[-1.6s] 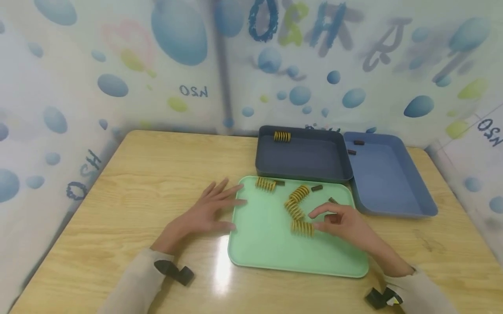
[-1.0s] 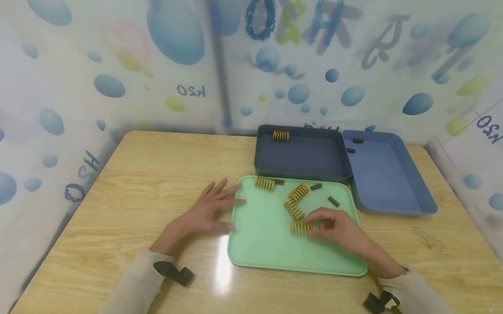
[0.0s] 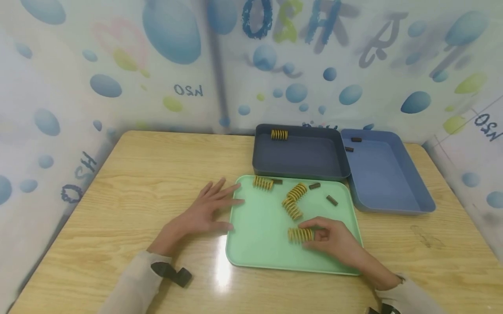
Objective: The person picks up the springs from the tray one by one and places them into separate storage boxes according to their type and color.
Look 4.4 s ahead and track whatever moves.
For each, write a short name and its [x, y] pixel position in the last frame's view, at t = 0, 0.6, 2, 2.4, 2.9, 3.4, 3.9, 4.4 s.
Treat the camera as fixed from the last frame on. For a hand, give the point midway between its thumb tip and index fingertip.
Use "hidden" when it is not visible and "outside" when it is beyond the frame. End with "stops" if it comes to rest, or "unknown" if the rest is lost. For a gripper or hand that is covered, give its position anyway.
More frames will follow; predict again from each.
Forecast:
yellow coil spring: [301, 235] [301, 235] [309, 166] [306, 153] [304, 144] [302, 141] stops
right hand: [297, 237] [298, 235] [307, 168] [304, 154] [300, 146] [299, 142] stops

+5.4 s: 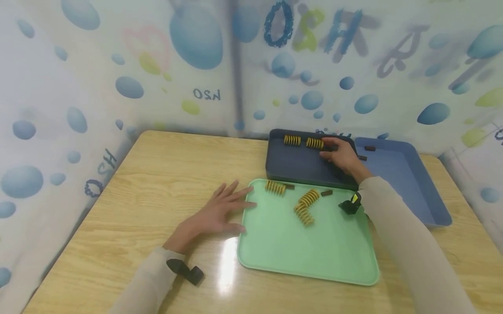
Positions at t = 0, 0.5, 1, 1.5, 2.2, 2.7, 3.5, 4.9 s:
small dark brown spring: [344, 208] [344, 208] [344, 208] [344, 208] [342, 210] [339, 213] [336, 217] [347, 206]
right hand: [318, 146] [320, 149] [335, 179] [341, 201] [338, 209] [335, 215] [333, 218] [344, 208]

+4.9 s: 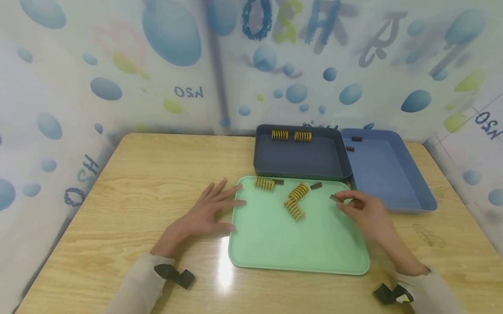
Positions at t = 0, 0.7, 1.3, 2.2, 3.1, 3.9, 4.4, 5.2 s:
small dark brown spring: [336, 199] [358, 165] [363, 145] [363, 127] [350, 140] [347, 144] stops
right hand: [332, 201] [354, 168] [361, 148] [360, 129] [348, 141] [349, 142] [355, 138] [348, 151]

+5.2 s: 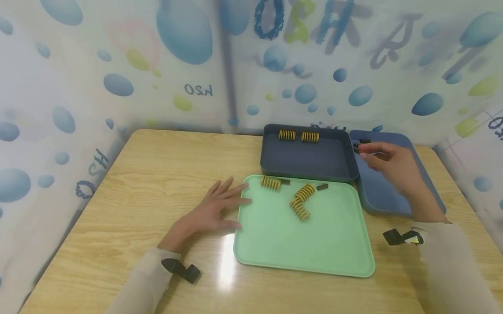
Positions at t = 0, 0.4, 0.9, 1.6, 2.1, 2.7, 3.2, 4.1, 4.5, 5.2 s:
yellow coil spring: [299, 209] [299, 209] [299, 209] [299, 209] [296, 213] [295, 218] [295, 219] [294, 220] [293, 220] [296, 197]
right hand: [357, 153] [338, 173] [312, 194] [299, 205] [294, 213] [290, 219] [289, 221] [289, 222] [289, 222] [292, 200]

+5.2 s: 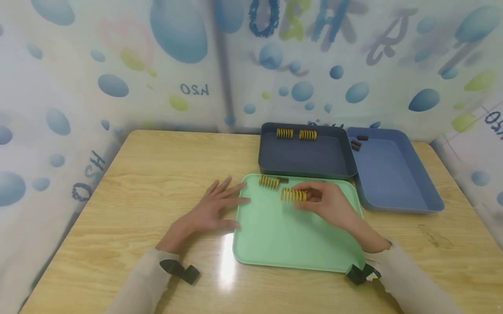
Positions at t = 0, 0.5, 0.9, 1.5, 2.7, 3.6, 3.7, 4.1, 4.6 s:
yellow coil spring: [294, 195] [288, 173] [284, 162] [277, 152] [271, 142] [270, 138] stops
right hand: [290, 198] [285, 176] [279, 165] [272, 154] [268, 142] [269, 138] [269, 137] [274, 138] [278, 146]

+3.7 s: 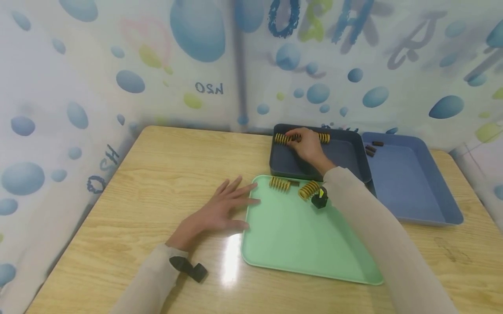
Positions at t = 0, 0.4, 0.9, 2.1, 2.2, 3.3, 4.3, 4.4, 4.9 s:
yellow coil spring: [309, 190] [309, 190] [309, 190] [313, 191] [313, 191] [322, 197] [323, 203] [323, 202] [334, 186]
right hand: [282, 139] [287, 140] [291, 148] [308, 194] [309, 194] [310, 198] [311, 203] [312, 202] [323, 186]

